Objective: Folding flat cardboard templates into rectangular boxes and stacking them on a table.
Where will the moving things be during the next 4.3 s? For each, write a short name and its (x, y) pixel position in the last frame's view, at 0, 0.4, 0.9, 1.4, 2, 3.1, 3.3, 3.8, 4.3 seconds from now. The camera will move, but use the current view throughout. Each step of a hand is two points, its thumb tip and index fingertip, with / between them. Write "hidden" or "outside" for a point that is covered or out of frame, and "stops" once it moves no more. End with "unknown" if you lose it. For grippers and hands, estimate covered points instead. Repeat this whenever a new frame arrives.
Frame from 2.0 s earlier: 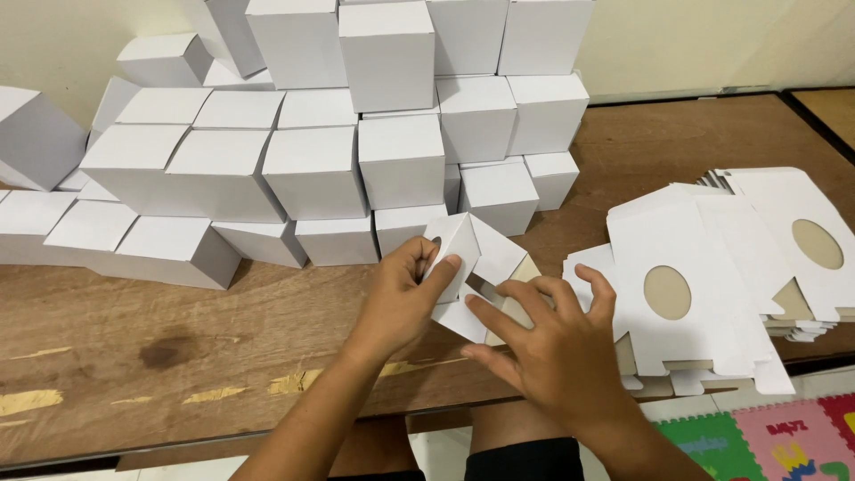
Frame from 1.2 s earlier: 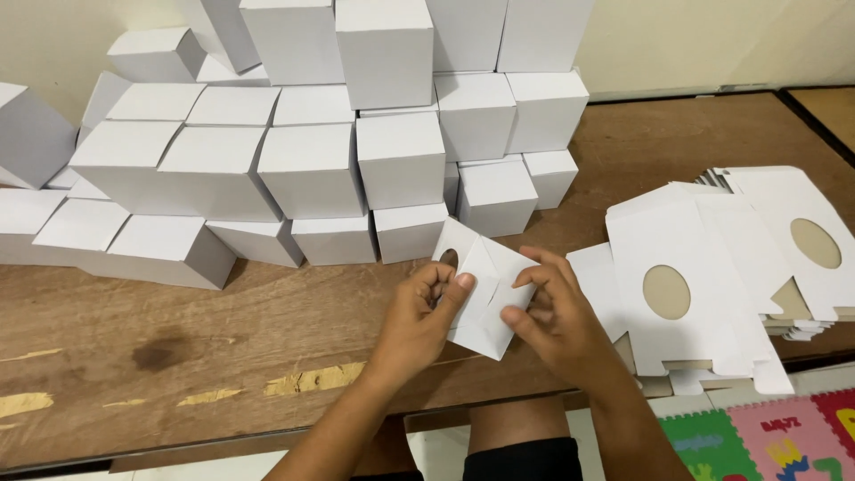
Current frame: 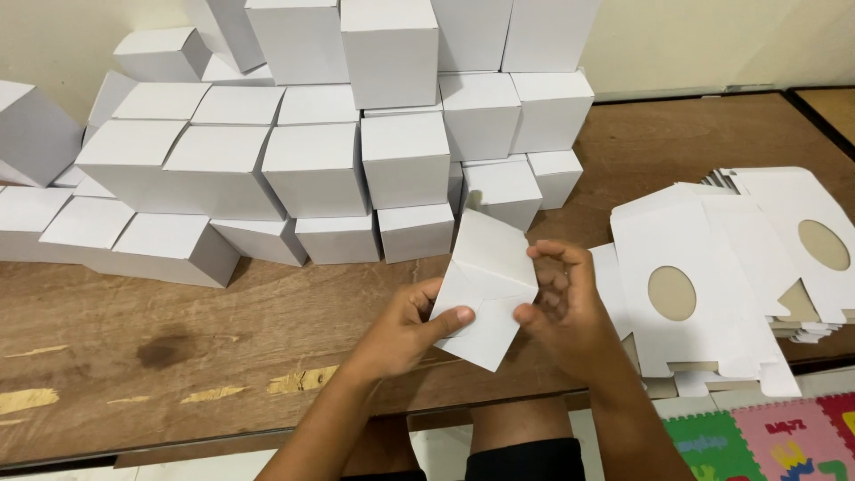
white cardboard box: (486, 287) (511, 287) (466, 272) (459, 298) (450, 303) (453, 301) stops
left hand: (480, 309)/(483, 311) (483, 351)/(485, 338) (444, 278)/(420, 269) (437, 300)/(435, 268) (432, 299)/(421, 255) (432, 319)/(445, 294) (431, 324)/(444, 297) (427, 325)/(443, 297) (438, 339)/(451, 305)
right hand: (506, 309)/(538, 249) (555, 284)/(498, 260) (446, 346)/(525, 250) (554, 262)/(527, 256) (481, 304)/(469, 269) (485, 320)/(462, 303) (484, 326)/(462, 311) (487, 327)/(458, 315) (479, 341)/(458, 323)

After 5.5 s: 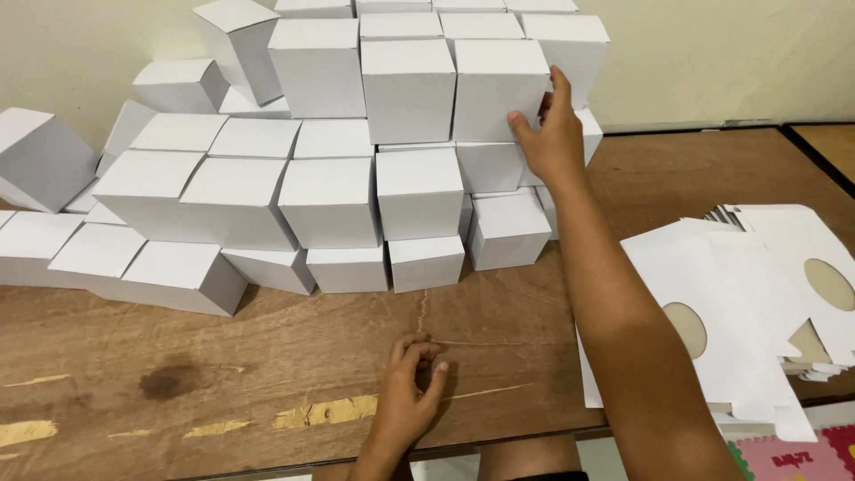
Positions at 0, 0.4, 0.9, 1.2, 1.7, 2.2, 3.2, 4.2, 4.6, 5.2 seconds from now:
white foldable carton with oval window: (681, 314) (681, 314) (672, 324) (675, 322) (686, 316) (546, 290) (490, 304) (482, 296) (461, 340) (469, 341)
left hand: (444, 362)/(443, 353) (530, 330)/(528, 326) (646, 325)/(593, 304) (621, 322)/(587, 312) (608, 326)/(584, 308) (498, 353)/(509, 346) (484, 393)/(413, 288) (445, 330)/(367, 265) (445, 344)/(416, 281) (395, 299)/(469, 297)
right hand: (513, 113)/(554, 70) (564, 262)/(578, 226) (692, 356)/(741, 345) (719, 348)/(751, 347) (755, 344)/(757, 361) (582, 328)/(630, 293) (505, 423)/(515, 285) (508, 316)/(508, 286) (534, 387)/(478, 300) (502, 429)/(489, 324)

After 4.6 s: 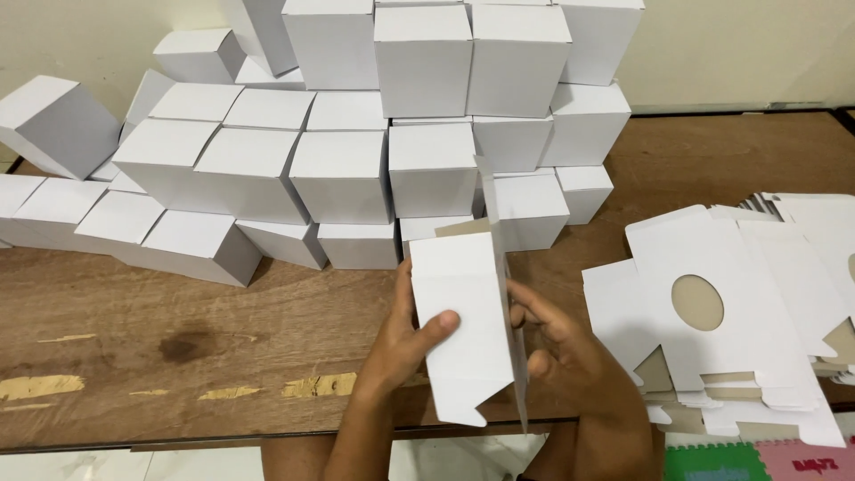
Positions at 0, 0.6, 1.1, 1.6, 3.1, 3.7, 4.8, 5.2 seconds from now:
white foldable carton with oval window: (470, 314) (479, 317) (518, 323) (512, 311) (501, 339) (493, 361) (480, 335) (480, 338)
left hand: (454, 317)/(428, 255) (405, 271)/(482, 273) (473, 356)/(449, 255) (523, 378)/(432, 260) (445, 319)/(462, 304) (493, 384)/(488, 357) (461, 329)/(471, 326) (462, 330)/(467, 330)
right hand: (542, 362)/(490, 275) (509, 406)/(501, 301) (542, 320)/(559, 250) (534, 315)/(552, 248) (504, 354)/(501, 290) (493, 377)/(486, 352) (507, 328)/(499, 269) (502, 324)/(492, 274)

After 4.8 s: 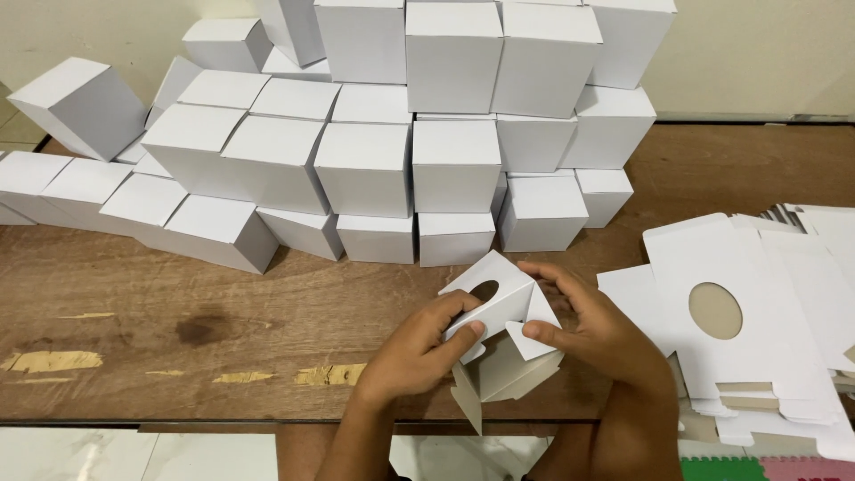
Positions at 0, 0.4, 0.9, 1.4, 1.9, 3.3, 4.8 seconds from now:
white foldable carton with oval window: (497, 331) (496, 334) (490, 307) (489, 293) (490, 293) (491, 303) (520, 309)
left hand: (479, 324)/(488, 322) (480, 325)/(484, 325) (465, 293)/(461, 312) (458, 284)/(457, 303) (453, 283)/(458, 299) (491, 300)/(494, 318) (500, 388)/(504, 375)
right hand: (525, 325)/(517, 266) (519, 321)/(509, 271) (523, 402)/(522, 324) (506, 326)/(496, 316) (493, 343)/(487, 319) (511, 318)/(534, 266) (638, 274)/(604, 239)

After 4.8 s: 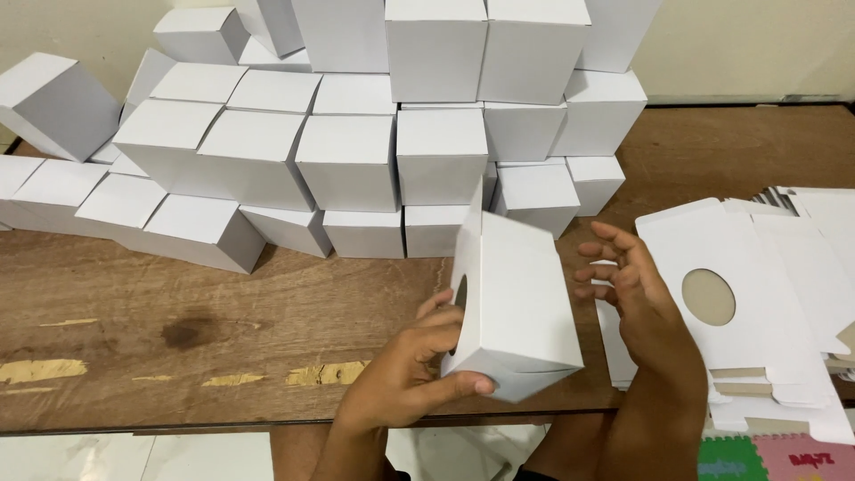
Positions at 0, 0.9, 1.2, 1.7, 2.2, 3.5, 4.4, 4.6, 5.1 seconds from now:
white foldable carton with oval window: (510, 305) (486, 237) (490, 259) (489, 293) (492, 282) (484, 291) (441, 238) (386, 204) (303, 63)
left hand: (492, 387)/(495, 372) (464, 254)/(442, 228) (462, 266)/(452, 239) (453, 275)/(458, 257) (449, 268)/(451, 239) (465, 269)/(456, 247) (398, 273)/(385, 215) (374, 267)/(305, 189) (287, 101)/(240, 49)
right hand: (631, 264)/(595, 229) (476, 329)/(540, 220) (546, 269)/(547, 277) (527, 311)/(523, 259) (523, 290)/(513, 258) (499, 320)/(470, 285) (465, 297)/(509, 193) (418, 252)/(445, 131) (338, 90)/(331, 30)

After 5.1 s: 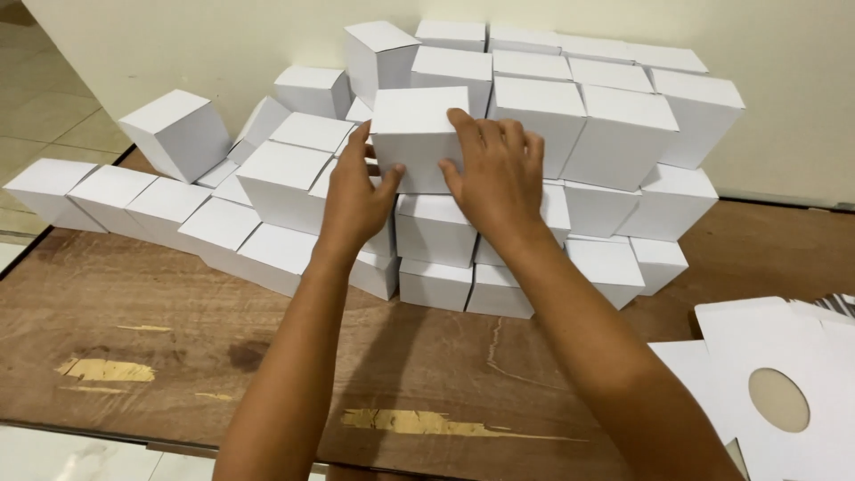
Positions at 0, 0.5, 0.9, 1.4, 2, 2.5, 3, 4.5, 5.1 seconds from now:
white foldable carton with oval window: (421, 138) (448, 124) stops
flat white box template with oval window: (761, 394) (761, 394) (761, 394) (759, 391) (786, 336) (619, 318) (550, 303) (575, 336) (554, 335)
left hand: (403, 167)/(371, 120) (416, 147)/(395, 111) (502, 314)/(497, 276) (594, 402)/(588, 379) (610, 400)/(600, 376) (587, 380)/(596, 358) (511, 390)/(520, 385) (499, 336)/(534, 346) (479, 334)/(499, 314)
right hand: (446, 163)/(453, 115) (468, 158)/(486, 90) (668, 330)/(697, 292) (759, 396)/(822, 369) (853, 337)/outside (683, 310)/(699, 278) (571, 346)/(596, 303) (608, 351)/(618, 332) (645, 360)/(607, 318)

